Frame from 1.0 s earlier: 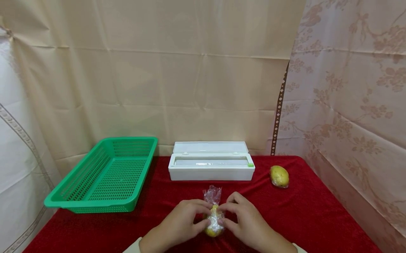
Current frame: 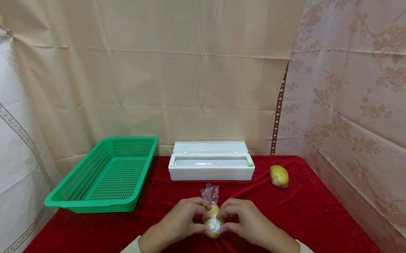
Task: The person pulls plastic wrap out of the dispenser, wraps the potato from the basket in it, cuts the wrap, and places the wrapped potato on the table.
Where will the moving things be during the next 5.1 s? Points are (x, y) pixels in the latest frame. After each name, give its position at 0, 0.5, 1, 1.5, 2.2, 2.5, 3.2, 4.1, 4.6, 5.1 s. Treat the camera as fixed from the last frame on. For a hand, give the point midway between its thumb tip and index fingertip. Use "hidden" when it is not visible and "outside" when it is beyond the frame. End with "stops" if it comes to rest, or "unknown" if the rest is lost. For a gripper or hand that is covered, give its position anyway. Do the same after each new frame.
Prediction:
plastic-wrapped yellow potato: (213, 221) (213, 220) (213, 221) (214, 222) (215, 223) (215, 222) (215, 221) (210, 209) (209, 208) (207, 207)
left hand: (212, 226) (210, 224) (210, 225) (214, 224) (213, 224) (209, 221) (206, 218) (205, 212) (205, 215) (205, 217)
right hand: (219, 225) (220, 224) (220, 224) (222, 225) (220, 220) (225, 219) (228, 219) (220, 217) (213, 216) (209, 216)

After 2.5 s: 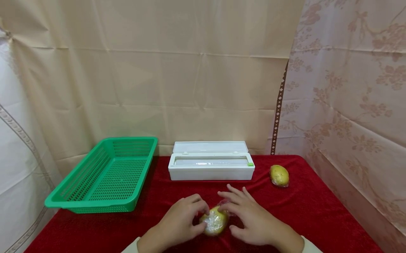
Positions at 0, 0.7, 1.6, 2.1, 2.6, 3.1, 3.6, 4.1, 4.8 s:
plastic-wrapped yellow potato: (215, 221) (215, 221) (210, 209) (209, 207) (207, 207) (209, 209) stops
left hand: (209, 221) (206, 218) (205, 212) (205, 215) (205, 216) (205, 215) (204, 213) (207, 210) (206, 203)
right hand: (225, 219) (228, 219) (220, 217) (213, 215) (209, 215) (211, 213) (212, 209) (214, 205) (215, 203)

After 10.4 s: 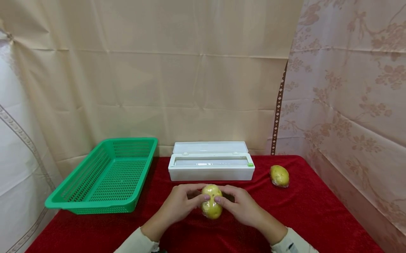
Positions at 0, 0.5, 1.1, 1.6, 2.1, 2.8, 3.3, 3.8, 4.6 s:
plastic-wrapped yellow potato: (212, 201) (211, 197) (213, 195) (213, 191) (217, 191) (241, 173) (256, 163) (290, 157) (299, 173)
left hand: (211, 192) (210, 186) (211, 190) (208, 183) (212, 183) (235, 169) (250, 163) (263, 169) (270, 170)
right hand: (213, 193) (213, 190) (215, 195) (214, 192) (219, 185) (244, 169) (261, 160) (296, 154) (307, 170)

